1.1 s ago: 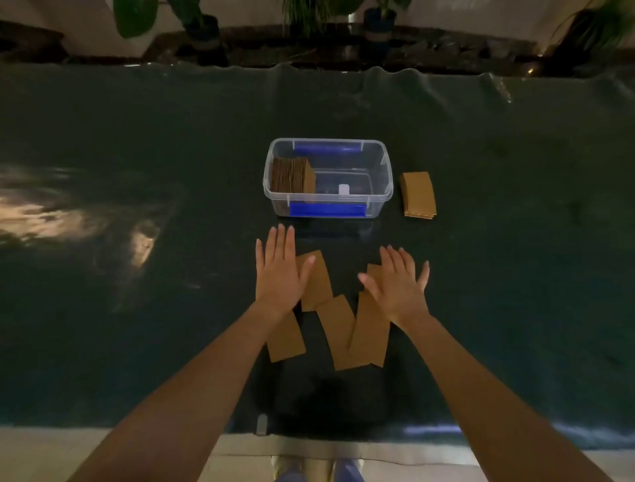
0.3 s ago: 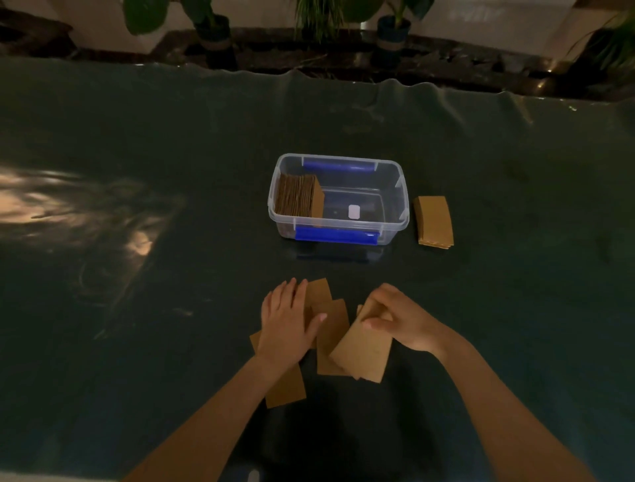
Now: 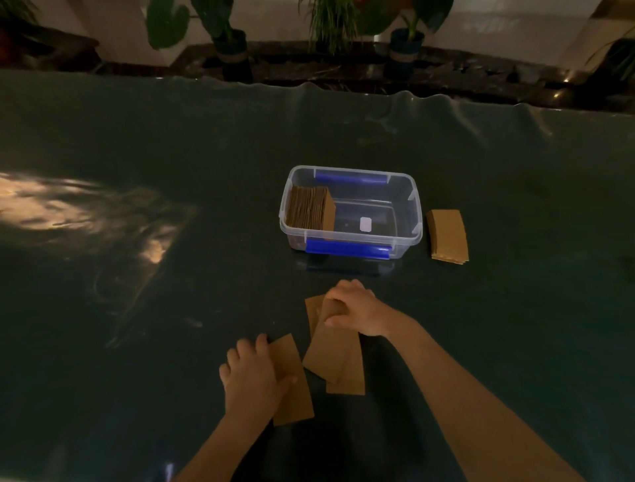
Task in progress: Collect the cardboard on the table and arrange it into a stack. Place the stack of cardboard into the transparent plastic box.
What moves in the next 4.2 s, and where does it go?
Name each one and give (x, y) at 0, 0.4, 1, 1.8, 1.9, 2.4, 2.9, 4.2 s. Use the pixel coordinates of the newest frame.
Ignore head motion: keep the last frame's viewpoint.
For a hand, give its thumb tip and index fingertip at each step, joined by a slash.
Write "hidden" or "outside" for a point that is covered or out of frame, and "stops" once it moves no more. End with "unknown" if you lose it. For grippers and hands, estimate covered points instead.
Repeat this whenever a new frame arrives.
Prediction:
stack of brown cardboard pieces: (447, 236) (447, 236) (447, 236) (447, 236) (447, 236) (447, 236) hidden (409, 300)
brown cardboard piece: (290, 381) (288, 372) (345, 340) (349, 371) (361, 364) (470, 254) (454, 230) hidden
left hand: (297, 370)/(261, 330) (287, 350)/(280, 338) (343, 315)/(326, 291) (367, 415)/(326, 359) (372, 415)/(348, 370) (475, 276)/(444, 266) (466, 251)/(464, 262) (382, 313)/(361, 276)
right hand: (324, 321)/(321, 307) (331, 311)/(326, 291) (334, 308)/(325, 284) (352, 352)/(344, 333) (369, 344)/(362, 328) (482, 244)/(469, 225) (453, 224)/(438, 203) (418, 321)/(427, 291)

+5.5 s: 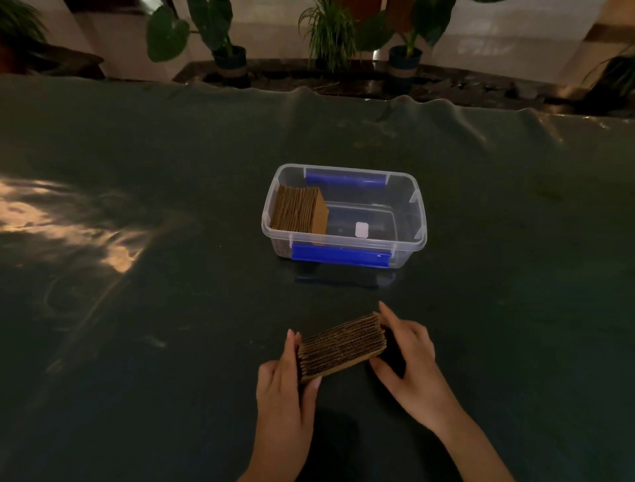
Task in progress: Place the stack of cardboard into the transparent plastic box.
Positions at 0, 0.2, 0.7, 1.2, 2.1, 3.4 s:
stack of brown cardboard pieces: (341, 347) (339, 344) (339, 347) (341, 347) (391, 190) (400, 215)
left hand: (320, 377)/(291, 332) (315, 377)/(298, 329) (318, 375)/(315, 342) (320, 378)/(319, 347) (395, 216)/(380, 191) (412, 232)/(400, 230)
right hand: (367, 362)/(377, 303) (369, 360)/(369, 305) (372, 355)/(362, 328) (371, 349)/(358, 321) (397, 186)/(387, 183) (418, 189)/(409, 177)

